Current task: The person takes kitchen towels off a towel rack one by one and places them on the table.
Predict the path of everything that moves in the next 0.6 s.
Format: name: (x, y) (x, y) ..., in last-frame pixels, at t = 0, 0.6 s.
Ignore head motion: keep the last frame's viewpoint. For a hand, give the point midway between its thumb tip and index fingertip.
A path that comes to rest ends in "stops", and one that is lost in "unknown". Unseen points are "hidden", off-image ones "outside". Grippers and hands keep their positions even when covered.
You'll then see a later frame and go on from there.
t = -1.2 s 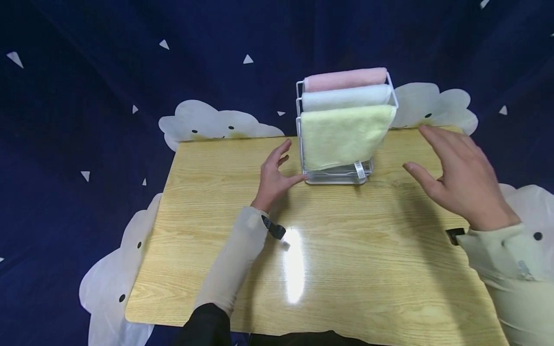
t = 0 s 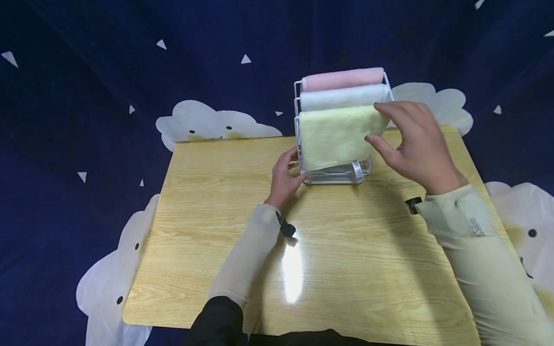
right hand: (374, 123) (357, 118)

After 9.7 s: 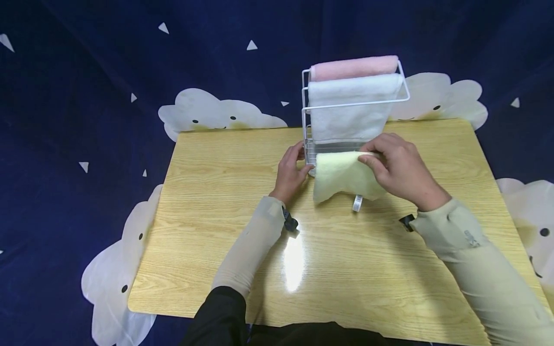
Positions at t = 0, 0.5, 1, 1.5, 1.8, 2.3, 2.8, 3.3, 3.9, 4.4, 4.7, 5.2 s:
yellow towel: (349, 175) (346, 175) (344, 173) (344, 179) (344, 184) (345, 188) (344, 195) (343, 198) (345, 207) (346, 212) (346, 215) (347, 218)
right hand: (362, 157) (359, 158) (357, 157) (357, 163) (358, 169) (358, 177) (359, 189) (362, 206) (360, 224) (356, 237) (352, 244) (350, 250)

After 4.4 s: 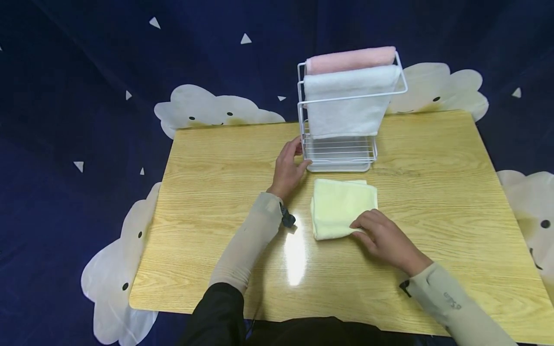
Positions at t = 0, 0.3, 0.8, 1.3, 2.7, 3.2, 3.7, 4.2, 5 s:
right hand: (354, 232) (351, 239) (348, 245) (347, 241) (357, 204) (362, 176) (361, 150) (361, 118) (357, 88)

